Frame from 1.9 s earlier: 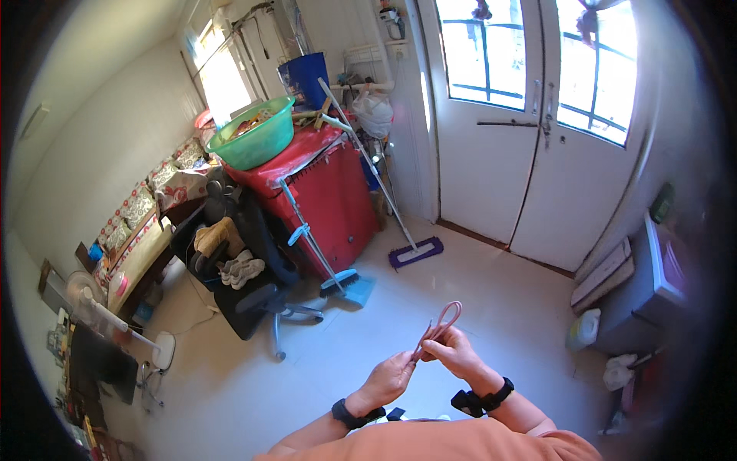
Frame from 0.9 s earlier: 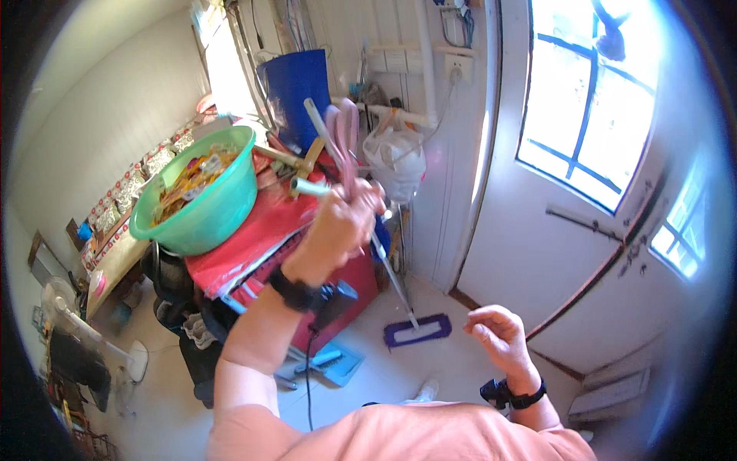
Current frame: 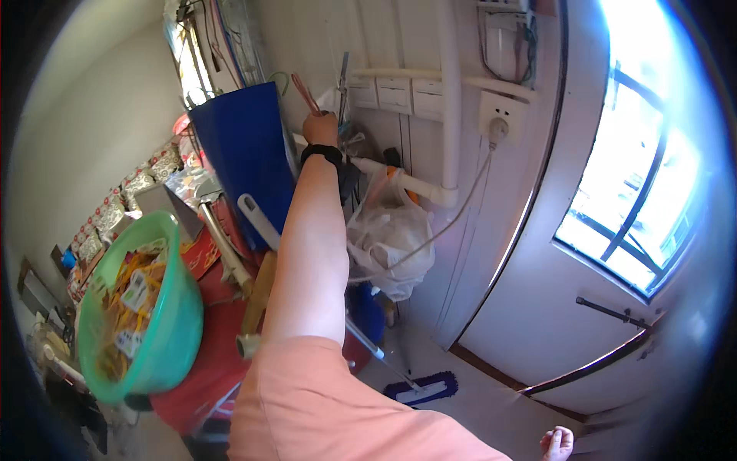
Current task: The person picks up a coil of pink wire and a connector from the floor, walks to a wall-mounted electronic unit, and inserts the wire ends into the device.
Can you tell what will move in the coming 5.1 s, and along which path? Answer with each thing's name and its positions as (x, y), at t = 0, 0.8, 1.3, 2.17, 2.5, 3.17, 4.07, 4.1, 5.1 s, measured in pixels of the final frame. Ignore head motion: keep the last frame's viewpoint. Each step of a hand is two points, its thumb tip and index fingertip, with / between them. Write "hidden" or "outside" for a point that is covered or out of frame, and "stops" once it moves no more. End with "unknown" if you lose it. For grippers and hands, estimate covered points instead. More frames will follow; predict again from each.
folded pink wire: (307, 97) (333, 93) (309, 59) (311, 62) (293, 57) (306, 58) hidden hidden (563, 158)
bundle of metal LED strips tied with blue wrap: (342, 101) (342, 101) (330, 88) (334, 94) (320, 96) (320, 97) (329, 67) (330, 65) (549, 295)
left hand: (329, 114)/(330, 121) (354, 119)/(342, 111) (338, 78)/(324, 79) (335, 84)/(329, 84) (322, 83)/(315, 82) (328, 84)/(319, 81) (339, 41)/(320, 38) (341, 38)/(322, 35) (592, 214)/(554, 208)
right hand: (557, 431)/(558, 425) (530, 422)/(531, 417) (535, 418)/(534, 417) (527, 416)/(525, 415) (520, 410)/(519, 408) (503, 403)/(502, 402) (489, 383)/(488, 381) (489, 381)/(488, 380) (523, 315)/(512, 284)

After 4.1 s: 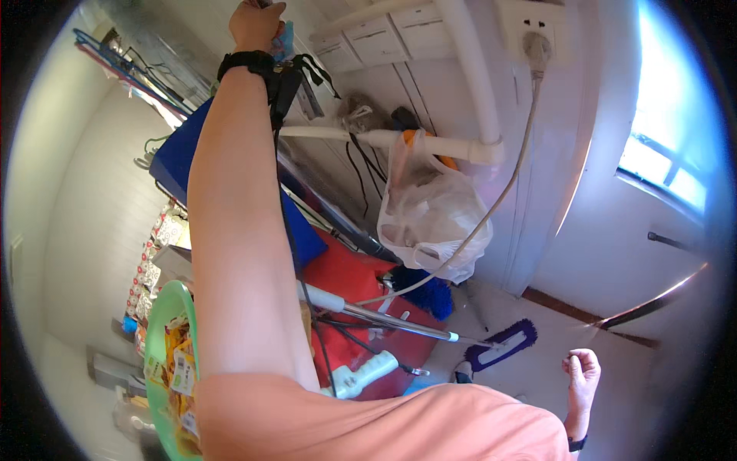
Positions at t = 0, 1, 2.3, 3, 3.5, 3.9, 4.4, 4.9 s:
folded pink wire: hidden hidden (615, 367) (585, 389) (593, 380) outside (583, 448) (569, 450)
bundle of metal LED strips tied with blue wrap: (281, 41) (627, 294) (660, 325) (652, 311) (633, 312) (620, 312) (604, 329) (603, 334)
right hand: (572, 358)/(571, 357) (621, 340)/(608, 296) (661, 347)/(645, 335) (649, 340)/(639, 313) (634, 327)/(621, 311) (600, 357)/(604, 321) (585, 367)/(600, 335) (583, 369)/(602, 342)

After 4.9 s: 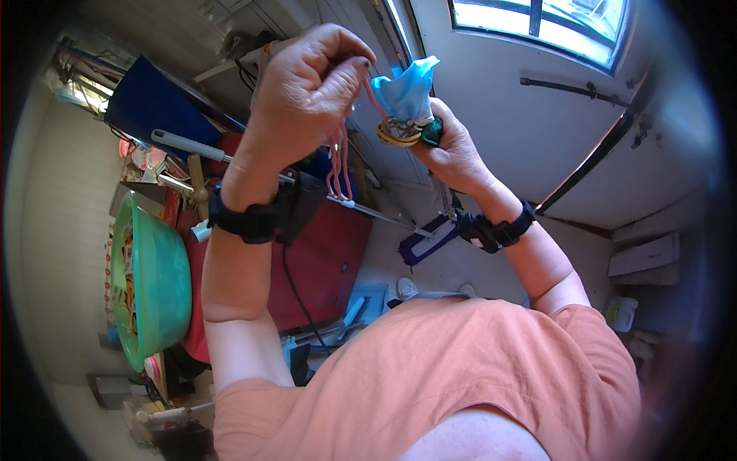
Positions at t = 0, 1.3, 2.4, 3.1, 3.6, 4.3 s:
folded pink wire: (340, 156) (380, 140) (348, 137) (363, 133) (386, 215) (214, 120)
bundle of metal LED strips tied with blue wrap: (411, 109) (427, 92) (401, 126) (403, 121) (400, 129) (168, 41)
left hand: (361, 62)/(372, 60) (386, 156)/(377, 128) (346, 132)/(329, 132) (342, 118)/(341, 99) (411, 173)/(390, 112) (169, 27)/(172, 32)
right hand: (403, 142)/(404, 110) (413, 115)/(407, 102) (408, 157)/(392, 140) (400, 144)/(388, 142) (414, 155)/(391, 137) (446, 110)/(438, 87)

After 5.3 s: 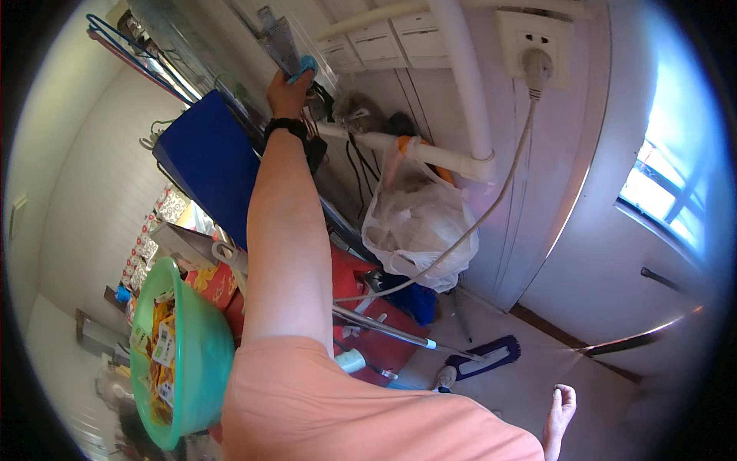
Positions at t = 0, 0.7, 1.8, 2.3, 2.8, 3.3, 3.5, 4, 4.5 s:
bundle of metal LED strips tied with blue wrap: (302, 71) (309, 64) (321, 149) hidden hidden hidden hidden hidden hidden
left hand: (308, 70)/(293, 67) (305, 65)/(301, 62) (415, 149)/(384, 131) outside unknown
right hand: (557, 390)/(556, 389) (547, 386)/(547, 385) (563, 367)/(561, 365) (491, 405)/(489, 402) outside/(405, 457) outside outside outside outside

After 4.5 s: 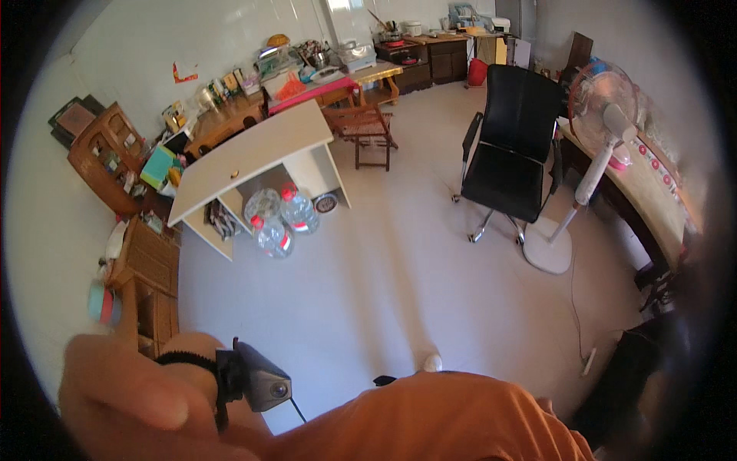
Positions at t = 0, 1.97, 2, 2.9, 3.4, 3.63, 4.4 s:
left hand: outside (439, 39)/(441, 40) (442, 40)/(443, 41) (461, 40)/(463, 41) (472, 43)/(472, 45) (470, 44)/(470, 46) (495, 40)/(496, 42)
right hand: (528, 397)/(527, 402) (478, 167)/(477, 169) (479, 167)/(478, 169) (504, 121)/(504, 121) (522, 110)/(523, 110) (525, 87)/(525, 89) (523, 91)/(523, 91)

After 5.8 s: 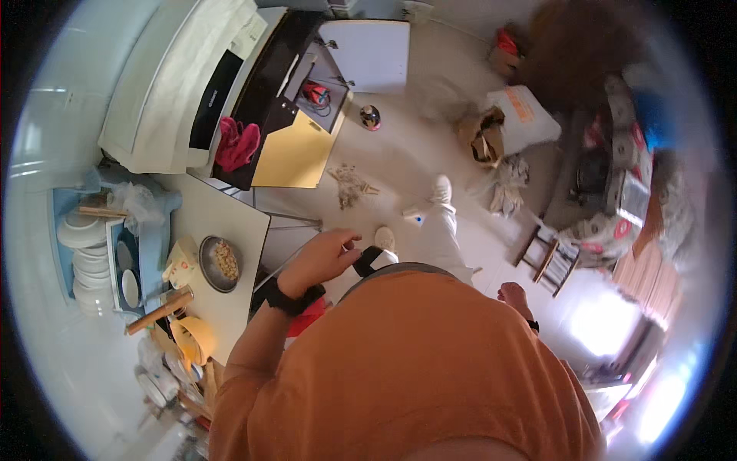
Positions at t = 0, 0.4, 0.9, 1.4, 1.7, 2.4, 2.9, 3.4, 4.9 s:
yellow cabinet door: (294, 153) (294, 153) (284, 163) (305, 192) (302, 207) (312, 208) (312, 208) (312, 208) hidden
left hand: (358, 252)/(358, 237) (341, 154)/(337, 142) (295, 119)/(294, 119) (346, 188)/(338, 187) (341, 223)/(330, 214) (342, 226)/(335, 220) (447, 290)/(442, 288) (491, 329)/(483, 328) (411, 439)/(416, 435)
right hand: (499, 291)/(501, 294) (508, 140)/(508, 141) (507, 139)/(505, 138) (485, 144)/(482, 144) (485, 144)/(484, 145) (468, 146)/(465, 145) (423, 123)/(419, 123) (321, 289)/(320, 287) outside

